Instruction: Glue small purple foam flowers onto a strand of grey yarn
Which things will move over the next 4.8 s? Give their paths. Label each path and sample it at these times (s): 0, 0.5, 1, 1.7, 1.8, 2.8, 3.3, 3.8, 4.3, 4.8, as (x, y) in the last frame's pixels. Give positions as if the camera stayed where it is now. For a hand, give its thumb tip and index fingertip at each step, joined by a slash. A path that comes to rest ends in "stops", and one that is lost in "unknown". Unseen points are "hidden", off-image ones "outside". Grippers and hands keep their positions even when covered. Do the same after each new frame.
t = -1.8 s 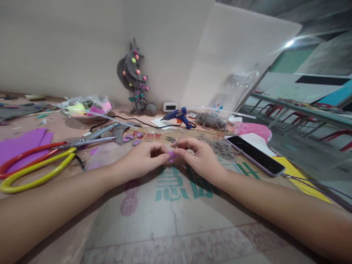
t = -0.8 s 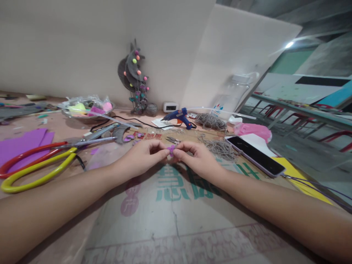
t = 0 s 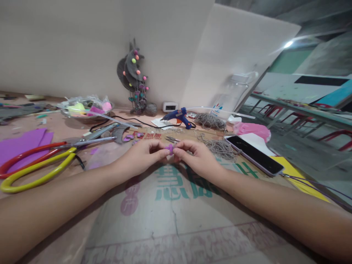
purple foam flower with grey yarn loop: (171, 149) (170, 148) (166, 160) (168, 166) (170, 165) (175, 147) (172, 149) (173, 146) (172, 147) (172, 149)
left hand: (171, 152)/(170, 157) (171, 153)/(168, 159) (167, 154)/(176, 153) (167, 147)/(168, 151) (166, 149)/(170, 146) (168, 143)/(162, 150) (166, 139)/(169, 145) (164, 148)/(168, 155) (171, 152)/(171, 153) (172, 154)/(169, 162)
right hand: (172, 150)/(173, 155) (172, 150)/(173, 153) (171, 159)/(173, 166) (172, 162)/(174, 168) (173, 160)/(175, 165) (179, 145)/(180, 151) (177, 147)/(177, 153) (178, 145)/(178, 151) (177, 146)/(177, 154) (173, 150)/(172, 152)

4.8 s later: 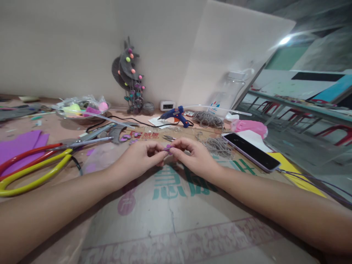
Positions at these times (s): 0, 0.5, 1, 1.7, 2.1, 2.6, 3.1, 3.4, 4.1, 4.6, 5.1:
left hand: (169, 153)/(166, 161) (168, 154)/(167, 162) (168, 152)/(165, 163) (169, 154)/(167, 161) (168, 152)/(166, 159) (169, 153)/(167, 159) (168, 148)/(163, 161) (169, 149)/(163, 160) (167, 145)/(164, 154) (168, 150)/(164, 159) (166, 150)/(167, 155)
right hand: (170, 149)/(169, 150) (173, 145)/(173, 154) (172, 145)/(173, 151) (172, 146)/(171, 147) (174, 144)/(170, 145) (170, 149)/(169, 151) (172, 144)/(174, 145) (171, 145)/(174, 146) (170, 146)/(173, 147) (171, 145)/(174, 146) (172, 144)/(171, 147)

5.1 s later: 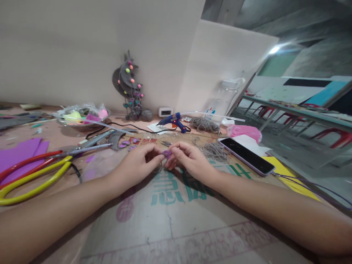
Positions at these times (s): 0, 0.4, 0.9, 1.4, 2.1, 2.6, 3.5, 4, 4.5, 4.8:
small pink thread snips: (167, 144) (167, 144) (167, 144) (167, 144) (167, 144) (167, 144) (167, 144) (167, 144) (179, 135) (177, 136)
left hand: (163, 156)/(165, 160) (165, 158)/(166, 163) (165, 158)/(165, 163) (165, 159)/(165, 164) (165, 159)/(166, 164) (165, 159)/(164, 163) (165, 158)/(164, 163) (165, 159)/(163, 164) (164, 159)/(162, 163) (162, 156)/(158, 161)
right hand: (169, 150)/(169, 153) (166, 154)/(167, 157) (166, 155)/(167, 158) (166, 156)/(167, 159) (168, 153)/(168, 157) (168, 153)/(168, 156) (169, 152)/(170, 155) (177, 143)/(174, 138) (185, 138)/(179, 137) (183, 139)/(173, 132)

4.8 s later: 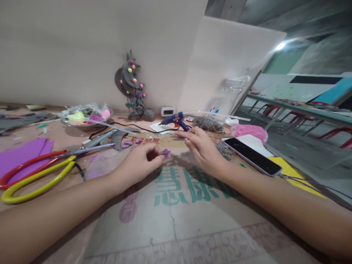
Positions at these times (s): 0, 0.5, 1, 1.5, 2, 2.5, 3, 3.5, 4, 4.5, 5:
small pink thread snips: (180, 136) (173, 148) (177, 141) (182, 147) stops
grey yarn skein: (208, 125) (208, 125) (208, 125) (206, 123) (206, 128) (163, 113) (158, 119) (168, 131) (191, 115) (235, 93) (222, 106)
short piece of grey yarn: hidden hidden hidden hidden hidden hidden hidden hidden (63, 15) (116, 96) hidden
left hand: (165, 156)/(161, 161) (162, 156)/(160, 159) (159, 158)/(156, 163) (165, 157)/(160, 152) (165, 155)/(161, 144) (157, 127)/(156, 102) (146, 126)/(149, 100) (162, 142)/(174, 111) (76, 41)/(87, 42) (108, 93)/(111, 98) unknown
right hand: (186, 139)/(176, 132) (181, 148)/(172, 143) (180, 146)/(173, 139) (210, 129)/(213, 119) (216, 136)/(213, 125) (177, 126)/(169, 101) (214, 100)/(204, 110) (175, 156)/(164, 115) (197, 124)/(188, 113) (253, 102)/(227, 109) (237, 117)/(212, 109)

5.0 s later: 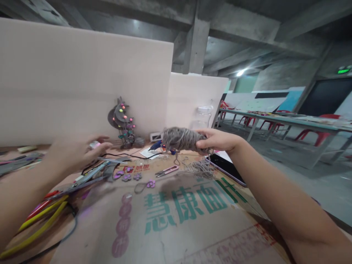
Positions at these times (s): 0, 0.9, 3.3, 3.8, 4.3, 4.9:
grey yarn skein: (185, 139) (152, 143) (180, 147) (191, 143) stops
right hand: (196, 146)/(183, 139) (166, 162)/(156, 140) (188, 152)/(179, 142) (199, 144)/(198, 138) (173, 156)/(171, 158) (159, 174)/(156, 172)

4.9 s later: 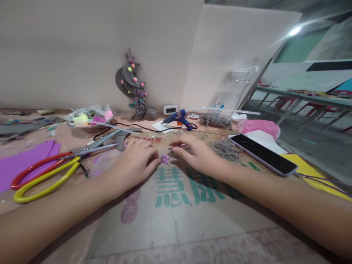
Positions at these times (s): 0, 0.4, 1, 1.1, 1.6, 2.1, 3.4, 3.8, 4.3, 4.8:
purple foam flower with grey yarn loop: (164, 159) (169, 157) (171, 148) (171, 147) (168, 152) (168, 149) (163, 148) (163, 149) (162, 148) (161, 147)
small pink thread snips: (174, 149) (174, 149) (174, 149) (174, 149) (174, 149) (174, 149) (174, 149) (176, 148) (177, 135) (173, 149)
left hand: (161, 160)/(156, 161) (164, 157)/(161, 158) (147, 141)/(155, 129) (148, 144)/(158, 130) (165, 157)/(164, 154) (166, 158)/(164, 160) (162, 151)/(161, 153) (162, 153)/(160, 154) (162, 150)/(160, 153) (161, 149)/(158, 154)
right hand: (174, 148)/(170, 146) (170, 151)/(168, 158) (175, 145)/(174, 153) (175, 145)/(174, 153) (172, 149)/(175, 159) (174, 146)/(174, 155) (178, 143)/(173, 142) (183, 149)/(179, 148) (185, 136)/(176, 134) (176, 151)/(171, 142)

